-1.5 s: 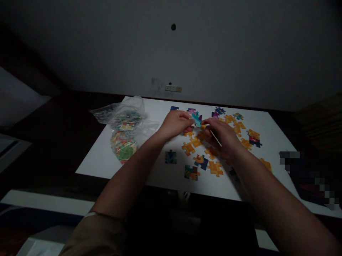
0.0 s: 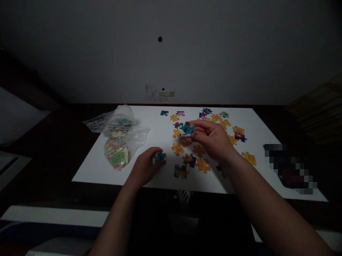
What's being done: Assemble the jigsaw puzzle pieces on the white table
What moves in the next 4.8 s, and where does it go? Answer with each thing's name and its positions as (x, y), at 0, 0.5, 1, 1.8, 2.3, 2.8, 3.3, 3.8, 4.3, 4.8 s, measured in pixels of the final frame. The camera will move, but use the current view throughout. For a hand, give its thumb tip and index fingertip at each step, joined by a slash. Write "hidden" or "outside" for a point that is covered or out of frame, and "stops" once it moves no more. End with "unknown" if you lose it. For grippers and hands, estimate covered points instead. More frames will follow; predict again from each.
bright turquoise puzzle piece: (187, 129) (185, 129) (183, 130) (180, 137) (186, 142) (185, 138) stops
navy puzzle piece with multicolored spots: (178, 125) (178, 125) (178, 125) (178, 125) (178, 125) (178, 125) (178, 125) (183, 126) (184, 141) (188, 140)
right hand: (188, 135)/(185, 125) (186, 133)/(185, 126) (183, 134)/(182, 127) (181, 136)/(183, 128) (187, 140)/(182, 141) (189, 138)/(187, 138) (185, 126)/(181, 123) (185, 129)/(184, 131) (184, 139)/(185, 136) (191, 139)/(194, 138)

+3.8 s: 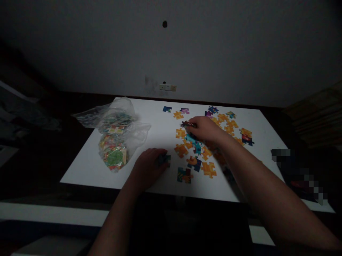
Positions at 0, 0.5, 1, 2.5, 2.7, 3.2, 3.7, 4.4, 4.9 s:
dark blue corner puzzle piece: (167, 110) (167, 110) (167, 110) (167, 110) (167, 110) (165, 106) (193, 119) (197, 128) (196, 127)
navy puzzle piece with multicolored spots: (188, 124) (192, 144) (201, 145) (194, 153) (195, 150) (202, 132) (206, 125) (207, 132) (207, 131)
left hand: (165, 163)/(166, 152) (165, 162)/(164, 146) (166, 163)/(166, 152) (163, 161)/(166, 153) (168, 136)/(173, 132) (170, 112)/(166, 108) (202, 122)/(196, 117) (196, 126)/(198, 124) (195, 124)/(197, 122)
right hand: (190, 128)/(189, 130) (193, 142)/(192, 137) (204, 143)/(205, 141) (198, 151)/(187, 151) (201, 150)/(189, 149) (204, 137)/(201, 127) (210, 131)/(210, 123) stops

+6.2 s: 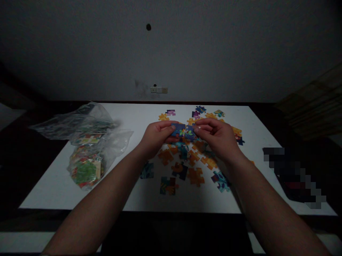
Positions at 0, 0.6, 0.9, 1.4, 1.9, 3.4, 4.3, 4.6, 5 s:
dark blue corner puzzle piece: (178, 130) (149, 122) (148, 122) (149, 123) stops
navy puzzle piece with multicolored spots: (189, 133) (185, 138) (177, 134) (167, 129) stops
purple and pink puzzle piece: (196, 114) (196, 114) (196, 114) (196, 113) (196, 112) (198, 125) (200, 130) stops
dark teal puzzle piece: (183, 153) (183, 153) (183, 153) (183, 153) (183, 153) (183, 153) (183, 153) (182, 154) (182, 171)
left hand: (177, 127)/(179, 124) (150, 122)/(150, 118) (151, 123)/(149, 118) (153, 124)/(149, 121) (154, 124)/(150, 119) (154, 125)/(152, 121) (152, 122)/(153, 121) (170, 138)/(176, 132) (176, 150)/(175, 141)
right hand: (192, 130)/(194, 125) (189, 136)/(186, 133) (180, 132)/(177, 129) (180, 117)/(179, 117) (193, 119)/(190, 112) (199, 120)/(198, 118) (188, 150)/(185, 145) (180, 161)/(181, 151) (191, 173)/(184, 170)

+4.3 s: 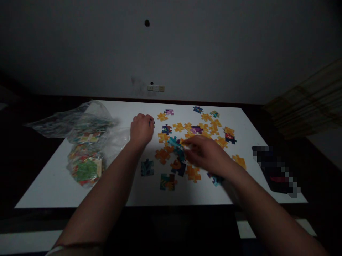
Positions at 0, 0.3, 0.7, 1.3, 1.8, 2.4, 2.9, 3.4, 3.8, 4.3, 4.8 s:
bright turquoise puzzle piece: (174, 143) (174, 146) (172, 142) (186, 147) (176, 137) (172, 137) stops
dark teal puzzle piece: (180, 153) (180, 152) (181, 168) (192, 156) (177, 145) stops
pale teal and white puzzle piece: hidden hidden (207, 148) (207, 148) (207, 148) (204, 147) (183, 138) (182, 141) (185, 137) (192, 132) (193, 132)
green and orange striped puzzle piece: (168, 182) (168, 182) (168, 182) (168, 182) (168, 182) (168, 182) (168, 182) (168, 182) (172, 173) (181, 131) (185, 138)
left hand: (152, 121)/(152, 120) (169, 137)/(175, 132) (175, 148)/(174, 140) (193, 156)/(193, 154) (181, 142)/(181, 133) (176, 141)/(174, 133) (148, 149)/(152, 144) (165, 187)/(167, 173) (176, 175)/(169, 174) (183, 127)/(179, 127) (186, 134)/(183, 136)
right hand: (186, 149)/(184, 144) (178, 159)/(179, 150) (189, 170)/(183, 167) (196, 161)/(199, 158) (224, 140)/(219, 137) (204, 151)/(205, 147) (186, 138)/(184, 132) (184, 141)/(182, 136) (186, 135)/(184, 131) (193, 132)/(191, 128) (195, 130)/(194, 124)

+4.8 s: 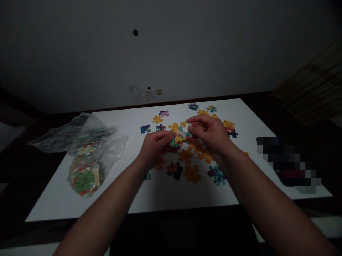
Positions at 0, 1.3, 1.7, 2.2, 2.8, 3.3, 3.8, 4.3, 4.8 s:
dark blue corner puzzle piece: (145, 129) (145, 129) (145, 129) (145, 129) (145, 129) (145, 129) (145, 129) (152, 127) (167, 135)
pale teal and white puzzle piece: (184, 131) (194, 140) hidden hidden hidden hidden hidden hidden hidden
green and orange striped puzzle piece: (177, 139) (149, 124) (136, 118) (152, 126) (178, 142) (186, 140) (192, 136) (185, 135) (186, 130)
left hand: (177, 134)/(177, 136) (147, 121)/(145, 122) (134, 116)/(131, 118) (150, 124)/(148, 124) (175, 150)/(173, 149) (158, 135)/(162, 130) (144, 132)/(141, 126) (156, 130)/(151, 126) (171, 138)/(165, 132)
right hand: (186, 129)/(186, 123) (193, 143)/(189, 143) (189, 136)/(185, 137) (189, 136)/(186, 137) (181, 147)/(179, 146) (186, 145)/(183, 146) (190, 139)/(188, 139) (180, 138)/(184, 143) (179, 135)/(184, 141)

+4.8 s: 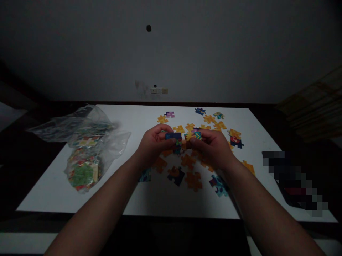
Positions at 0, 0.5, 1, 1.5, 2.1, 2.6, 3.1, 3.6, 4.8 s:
dark blue corner puzzle piece: (173, 138) (145, 129) (146, 130) (149, 128) (160, 129) (160, 128) (161, 129) (161, 129) (174, 139)
green and orange striped puzzle piece: (194, 135) (212, 128) (197, 139) (197, 140) (196, 143) (196, 143) (196, 143) (196, 143) hidden
navy and orange puzzle piece: (176, 176) (176, 176) (176, 176) (176, 176) (176, 176) (177, 176) (176, 176) hidden (191, 141)
left hand: (177, 142)/(171, 134) (148, 131)/(147, 127) (150, 130)/(147, 125) (151, 129)/(151, 120) (161, 125)/(164, 122) (161, 125)/(165, 121) (160, 125)/(165, 122) (164, 128)/(166, 124) (179, 142)/(179, 140)
right hand: (186, 139)/(190, 145) (203, 127)/(208, 129) (197, 143)/(192, 135) (193, 142)/(191, 140) (178, 184)/(175, 173) (178, 183)/(173, 179) (174, 182)/(170, 176) (176, 175)/(173, 179) (181, 143)/(190, 151)

